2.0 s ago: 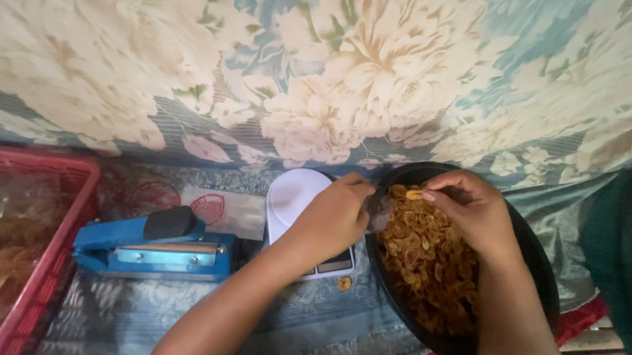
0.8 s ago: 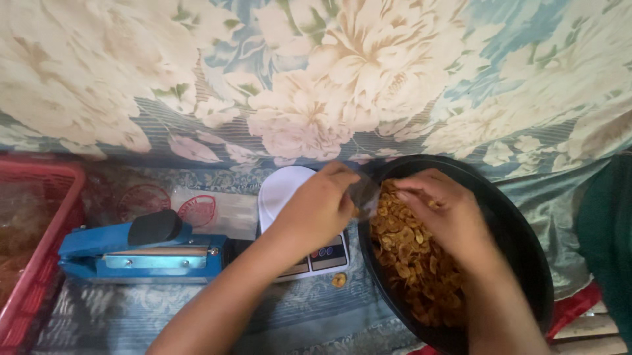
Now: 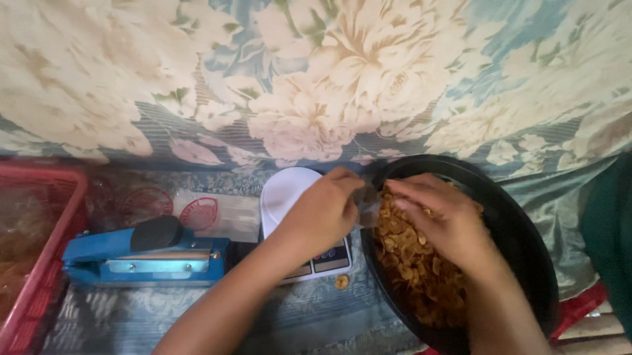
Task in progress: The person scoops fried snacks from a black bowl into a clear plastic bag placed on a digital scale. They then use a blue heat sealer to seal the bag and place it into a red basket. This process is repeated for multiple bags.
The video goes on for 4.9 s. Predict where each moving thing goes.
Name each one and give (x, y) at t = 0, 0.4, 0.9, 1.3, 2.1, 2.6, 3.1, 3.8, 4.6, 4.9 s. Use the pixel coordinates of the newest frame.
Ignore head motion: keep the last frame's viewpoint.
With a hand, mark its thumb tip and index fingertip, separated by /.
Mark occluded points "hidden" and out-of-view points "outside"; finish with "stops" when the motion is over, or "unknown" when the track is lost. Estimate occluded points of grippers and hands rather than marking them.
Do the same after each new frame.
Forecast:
left hand: (348, 203)/(362, 186) (342, 197)/(355, 179) (351, 200)/(362, 184) (353, 203)/(365, 185) (343, 196)/(356, 178) (359, 211)/(370, 193) (358, 205)/(369, 191) (355, 203)/(368, 187) (359, 209)/(371, 192) (359, 210)/(371, 193)
right hand: (400, 206)/(394, 184) (414, 236)/(415, 229) (435, 182)/(431, 171) (410, 183)/(400, 170) (430, 219)/(428, 208) (432, 200)/(429, 194) (434, 227)/(448, 220) (445, 203)/(457, 211) (435, 199)/(437, 192) (407, 203)/(405, 189)

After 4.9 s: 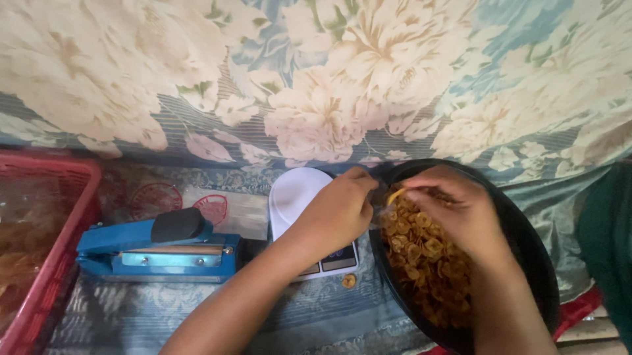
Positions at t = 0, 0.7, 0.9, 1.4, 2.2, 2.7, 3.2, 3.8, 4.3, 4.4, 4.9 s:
small clear plastic bag: (379, 206) (378, 205) (375, 199) (369, 190) (368, 192) (381, 203) (381, 205) (380, 206) (383, 208) (384, 209) (371, 207)
left hand: (365, 204)/(377, 187) (362, 201)/(372, 186) (369, 197)/(373, 193) (351, 185)/(362, 168) (356, 189)/(363, 169) (371, 200)/(378, 180) (367, 202)/(376, 183) (366, 202)/(377, 185) (367, 203)/(376, 185) (367, 205)/(378, 185) (363, 201)/(374, 185)
right hand: (412, 198)/(410, 184) (427, 188)/(430, 179) (397, 196)/(394, 180) (442, 219)/(450, 218) (454, 221)/(448, 221) (449, 221)/(442, 216) (440, 226)/(440, 224) (442, 244)/(444, 242) (439, 253)/(440, 241) (447, 238)/(445, 231) (449, 207)/(450, 188)

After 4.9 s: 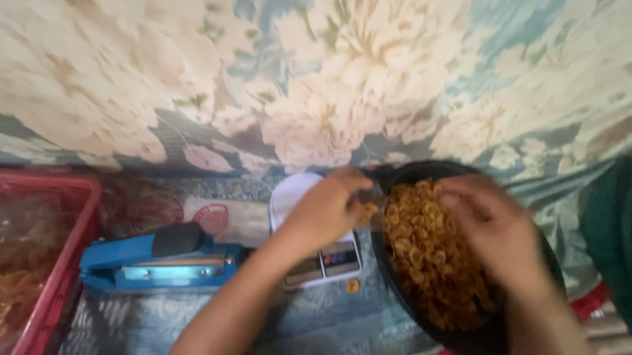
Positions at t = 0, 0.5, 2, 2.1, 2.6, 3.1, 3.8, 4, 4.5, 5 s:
small clear plastic bag: (368, 208) (367, 193) (367, 201) (367, 201) (366, 207) (347, 202) (353, 190) (355, 193) (354, 193) (353, 189)
left hand: (361, 203)/(370, 187) (351, 190)/(363, 172) (352, 195)/(363, 180) (352, 195)/(363, 181) (349, 197)/(365, 184) (330, 182)/(345, 177) (334, 185)/(344, 170) (336, 189)/(351, 177) (336, 187)/(350, 178) (333, 187)/(346, 171)
right hand: (445, 205)/(446, 187) (443, 274)/(455, 244) (419, 215)/(434, 217) (418, 215)/(428, 214) (383, 200)/(383, 187) (376, 208)/(372, 203) (424, 239)/(428, 228) (422, 231)/(431, 227) (397, 192)/(399, 183) (424, 226)/(419, 216)

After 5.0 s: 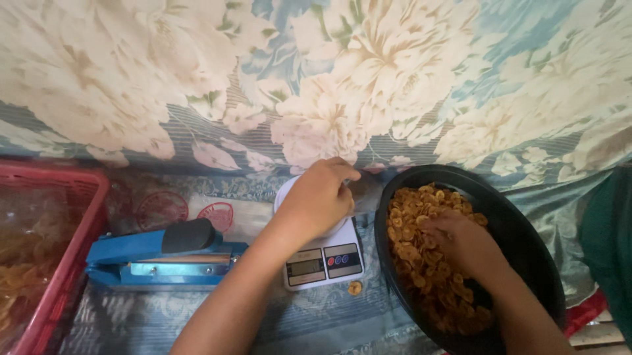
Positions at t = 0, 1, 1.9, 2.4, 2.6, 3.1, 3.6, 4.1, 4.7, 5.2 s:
small clear plastic bag: (362, 193) (366, 197) (364, 202) (365, 205) (374, 213) (380, 214) (367, 197) (370, 199) (368, 201) (368, 204)
left hand: (344, 191)/(356, 176) (350, 195)/(360, 180) (345, 189)/(358, 179) (344, 197)/(358, 186) (357, 205)/(369, 193) (362, 205)/(375, 193) (343, 189)/(359, 175) (349, 192)/(364, 177) (348, 196)/(362, 182) (353, 204)/(362, 186)
right hand: (429, 234)/(424, 224) (439, 234)/(443, 218) (416, 191)/(411, 177) (454, 235)/(455, 227) (448, 239)/(451, 231) (410, 203)/(406, 189) (436, 249)/(441, 219) (457, 219)/(450, 201) (450, 217)/(443, 208) (442, 218)/(433, 209)

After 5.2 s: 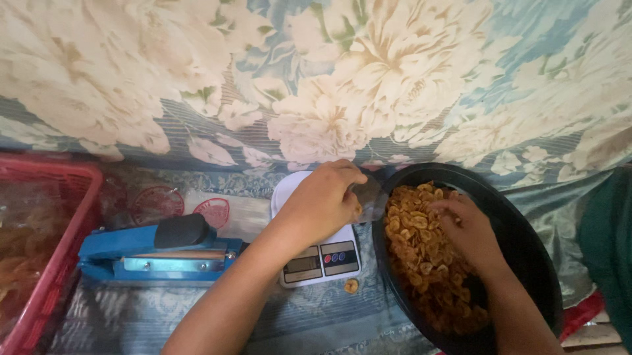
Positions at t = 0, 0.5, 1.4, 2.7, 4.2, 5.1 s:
small clear plastic bag: (368, 200) (368, 204) (347, 207) (331, 211) (337, 214) (330, 214)
left hand: (353, 200)/(362, 181) (350, 192)/(363, 181) (339, 189)/(357, 186) (329, 194)/(333, 188) (330, 211)/(329, 203) (315, 194)/(320, 181)
right hand: (443, 215)/(434, 205) (423, 199)/(423, 189) (374, 226)/(378, 211) (363, 245)/(357, 237) (337, 223)/(330, 201) (453, 219)/(456, 210)

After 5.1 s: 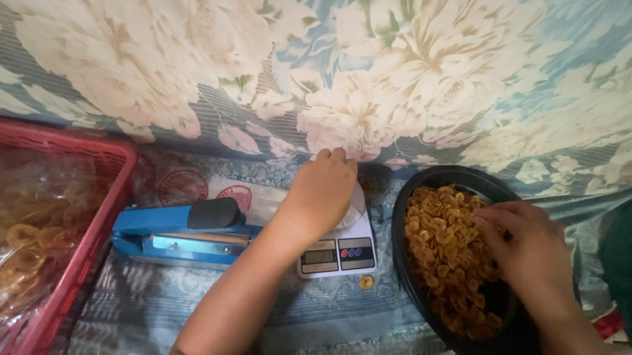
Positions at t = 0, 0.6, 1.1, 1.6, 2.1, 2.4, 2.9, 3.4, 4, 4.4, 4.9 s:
small clear plastic bag: (352, 209) (351, 212) (351, 211) (351, 210) (352, 211) (354, 211) (352, 206) (380, 200) (402, 210) (399, 210) (379, 199)
left hand: (338, 188)/(344, 175) (337, 194)/(340, 175) (342, 188)/(342, 174) (336, 185)/(338, 173) (336, 188)/(339, 176) (336, 189)/(340, 176) (336, 190)/(340, 177) (393, 160)/(391, 131) (386, 224)/(405, 180) (379, 223)/(375, 208) (365, 214)/(370, 215)
right hand: (478, 222)/(482, 213) (356, 239)/(348, 226) (352, 224)/(344, 209) (466, 229)/(469, 223) (395, 259)/(379, 234) (374, 267)/(353, 238) (364, 233)/(356, 220) (400, 181)/(395, 174) (436, 208)/(424, 196) (420, 222)/(424, 209) (403, 206)/(413, 201)

